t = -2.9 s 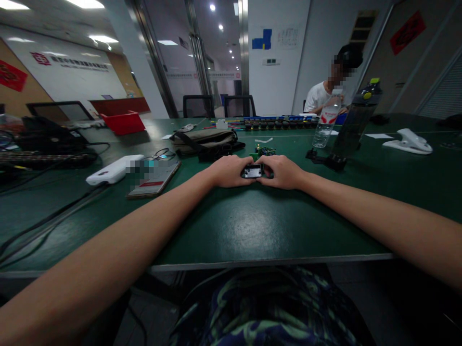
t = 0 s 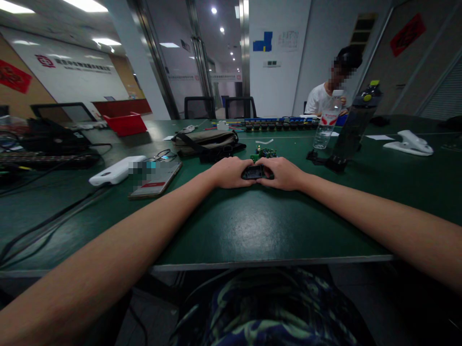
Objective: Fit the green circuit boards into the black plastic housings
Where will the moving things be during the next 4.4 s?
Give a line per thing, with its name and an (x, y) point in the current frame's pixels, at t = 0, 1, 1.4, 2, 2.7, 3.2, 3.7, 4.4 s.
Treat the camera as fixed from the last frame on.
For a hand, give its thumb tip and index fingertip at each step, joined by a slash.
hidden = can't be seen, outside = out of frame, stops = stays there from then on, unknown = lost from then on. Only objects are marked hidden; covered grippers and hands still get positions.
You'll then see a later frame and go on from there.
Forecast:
green circuit board with blue parts: hidden hidden hidden hidden (267, 164) (266, 165) (262, 169) (258, 171)
left hand: (255, 183)/(250, 170) (253, 179)/(251, 168) (256, 175)/(252, 163) (256, 176)/(251, 164) (255, 176)/(249, 165) (252, 177)/(247, 166) (246, 175)/(246, 161) (257, 181)/(256, 172)
right hand: (260, 181)/(255, 170) (261, 178)/(258, 166) (260, 176)/(258, 167) (264, 172)/(260, 160) (268, 170)/(266, 163) (265, 171)/(263, 165) (260, 176)/(261, 167) (257, 180)/(258, 170)

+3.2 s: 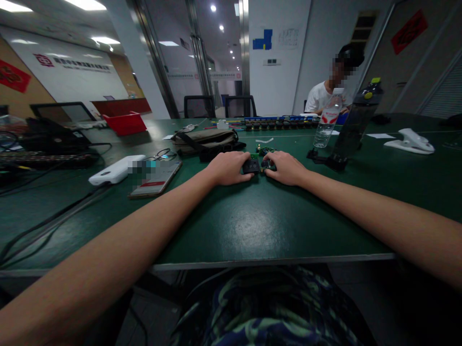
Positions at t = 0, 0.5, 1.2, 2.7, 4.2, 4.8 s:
green circuit board with blue parts: (266, 164) (262, 168) (258, 170) (259, 170) (259, 174) (258, 174)
left hand: (252, 176)/(247, 165) (246, 174)/(246, 160) (257, 180)/(256, 171) (240, 173)/(248, 163) (257, 182)/(252, 178) (257, 182)/(251, 178)
right hand: (265, 171)/(263, 164) (260, 175)/(261, 166) (257, 179)/(258, 169) (259, 179)/(260, 173) stops

